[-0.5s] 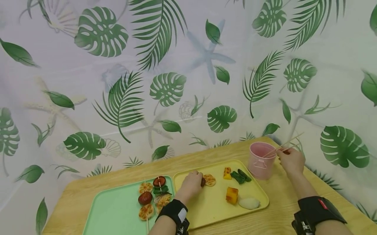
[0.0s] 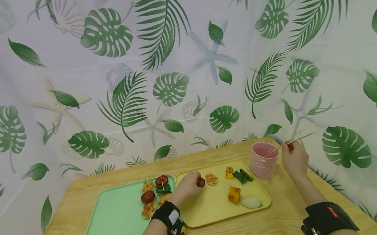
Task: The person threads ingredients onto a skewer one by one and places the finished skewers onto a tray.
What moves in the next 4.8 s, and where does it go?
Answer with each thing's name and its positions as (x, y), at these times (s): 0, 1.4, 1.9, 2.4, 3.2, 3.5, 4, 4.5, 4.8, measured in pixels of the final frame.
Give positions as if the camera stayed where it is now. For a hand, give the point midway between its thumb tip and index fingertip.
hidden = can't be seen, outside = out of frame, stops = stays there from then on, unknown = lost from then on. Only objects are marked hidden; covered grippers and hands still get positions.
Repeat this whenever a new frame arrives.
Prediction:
brown shiitake mushroom: (200, 182) (168, 189) (170, 190) (175, 198) (177, 204) (176, 204) (162, 199) stops
bamboo skewer stick: (292, 142) (192, 207) (193, 207) (191, 210) (192, 211) (192, 211) (206, 210) (204, 213) (203, 215)
left hand: (206, 178) (178, 184) (179, 186) (183, 194) (184, 199) (183, 199) (171, 194) stops
right hand: (282, 142) (201, 205) (201, 205) (200, 209) (200, 207) (201, 206) (227, 208) (226, 213) (223, 215)

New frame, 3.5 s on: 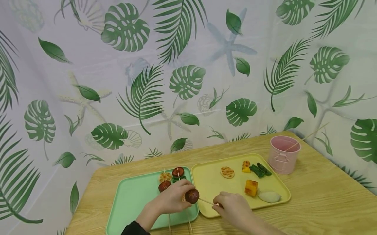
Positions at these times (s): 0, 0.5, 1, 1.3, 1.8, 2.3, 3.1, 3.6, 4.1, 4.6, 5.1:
brown shiitake mushroom: (192, 196) (178, 190) (179, 192) (179, 192) (184, 195) (187, 196) (189, 197) (198, 203) (202, 201) (206, 200) (229, 193)
bamboo skewer stick: (209, 202) (223, 203) (222, 205) (220, 207) (219, 209) (219, 208) (220, 209) (213, 208) (209, 206) (213, 205) (228, 192)
left hand: (199, 191) (187, 186) (187, 187) (188, 188) (192, 190) (195, 191) (197, 192) (206, 196) (208, 194) (213, 195) (233, 188)
right hand: (218, 199) (244, 203) (243, 207) (240, 209) (239, 211) (239, 210) (239, 210) (232, 209) (227, 211) (226, 209) (244, 200)

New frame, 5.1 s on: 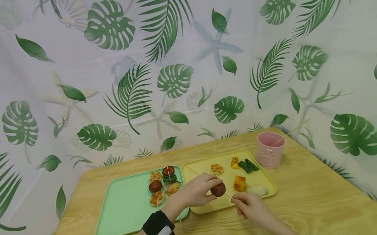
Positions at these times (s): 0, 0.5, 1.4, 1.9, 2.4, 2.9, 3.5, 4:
brown shiitake mushroom: (218, 189) (261, 174) (274, 185) (267, 187) (264, 188) (262, 189) (255, 185) (238, 182)
bamboo skewer stick: (217, 189) (260, 172) (273, 184) (266, 186) (263, 187) (261, 187) (254, 183) (236, 180)
green pepper piece: (245, 166) (245, 166) (246, 169) (241, 176) (237, 176) (234, 176) (224, 166) (197, 156)
left hand: (222, 184) (235, 167) (247, 165) (246, 169) (239, 170) (234, 169) (224, 164) (199, 156)
right hand: (232, 195) (272, 185) (291, 198) (284, 200) (282, 200) (279, 200) (270, 195) (252, 190)

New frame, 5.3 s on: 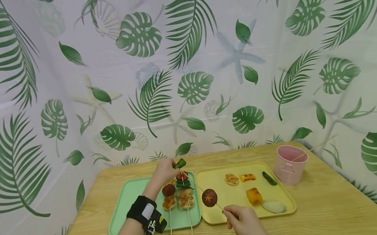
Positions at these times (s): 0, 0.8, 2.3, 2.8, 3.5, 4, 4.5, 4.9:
brown shiitake mushroom: (209, 198) (208, 195) (207, 193) (207, 190) (208, 186) (209, 184) (223, 181) (234, 181)
bamboo skewer stick: (207, 196) (206, 194) (207, 193) (207, 189) (208, 186) (209, 184) (223, 181) (234, 181)
green pepper piece: (180, 164) (183, 166) (186, 170) (194, 171) (203, 174) (204, 173) (217, 170) (227, 169)
left hand: (182, 166) (183, 168) (190, 172) (194, 171) (204, 173) (206, 172) (219, 169) (228, 170)
right hand: (224, 203) (223, 202) (221, 201) (222, 197) (223, 195) (222, 195) (235, 190) (245, 190)

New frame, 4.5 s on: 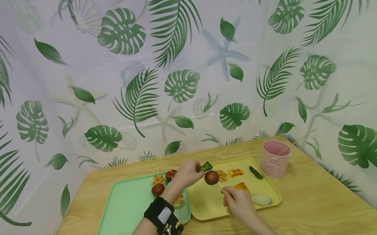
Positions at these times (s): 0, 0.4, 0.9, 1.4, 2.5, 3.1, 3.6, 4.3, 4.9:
brown shiitake mushroom: (211, 178) (221, 177) (230, 175) (253, 170) (252, 175) (242, 175) (229, 180) (219, 195) (209, 198)
bamboo skewer stick: (211, 178) (221, 177) (230, 175) (252, 169) (251, 173) (241, 174) (228, 179) (215, 193) (206, 194)
green pepper piece: (206, 167) (215, 166) (222, 164) (244, 160) (243, 164) (233, 165) (220, 171) (207, 186) (198, 188)
large orange pumpkin chunk: (242, 189) (242, 189) (242, 189) (242, 189) (234, 185) (208, 171) (189, 171) (178, 170) (174, 168)
left hand: (208, 166) (217, 167) (224, 166) (238, 175) (236, 183) (215, 168) (195, 167) (185, 166) (181, 164)
right hand: (223, 186) (232, 186) (242, 185) (263, 181) (263, 186) (253, 185) (241, 189) (233, 202) (223, 204)

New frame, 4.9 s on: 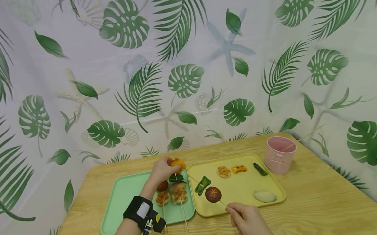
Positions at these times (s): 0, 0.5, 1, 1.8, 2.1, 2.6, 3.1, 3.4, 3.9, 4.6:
brown shiitake mushroom: (213, 195) (207, 189) (207, 187) (225, 183) (242, 180) (270, 179) (263, 182) (263, 184) (264, 183) (234, 188)
bamboo skewer stick: (210, 191) (205, 187) (205, 185) (223, 181) (241, 178) (268, 177) (261, 180) (261, 182) (262, 181) (231, 186)
green pepper piece: (203, 185) (198, 180) (199, 178) (216, 174) (231, 170) (259, 169) (252, 171) (252, 172) (253, 171) (223, 180)
large orange pumpkin chunk: (178, 164) (186, 167) (192, 168) (208, 165) (223, 163) (251, 160) (243, 162) (242, 164) (245, 163) (214, 172)
white onion wedge: (265, 196) (265, 196) (265, 196) (265, 196) (265, 196) (265, 196) (270, 196) (271, 196) (251, 185) (181, 163)
left hand: (184, 161) (192, 163) (199, 165) (214, 161) (224, 159) (250, 182) (264, 189) (264, 189) (245, 185) (188, 163)
right hand: (228, 202) (220, 199) (219, 196) (236, 190) (254, 187) (281, 189) (276, 192) (275, 194) (276, 193) (248, 195)

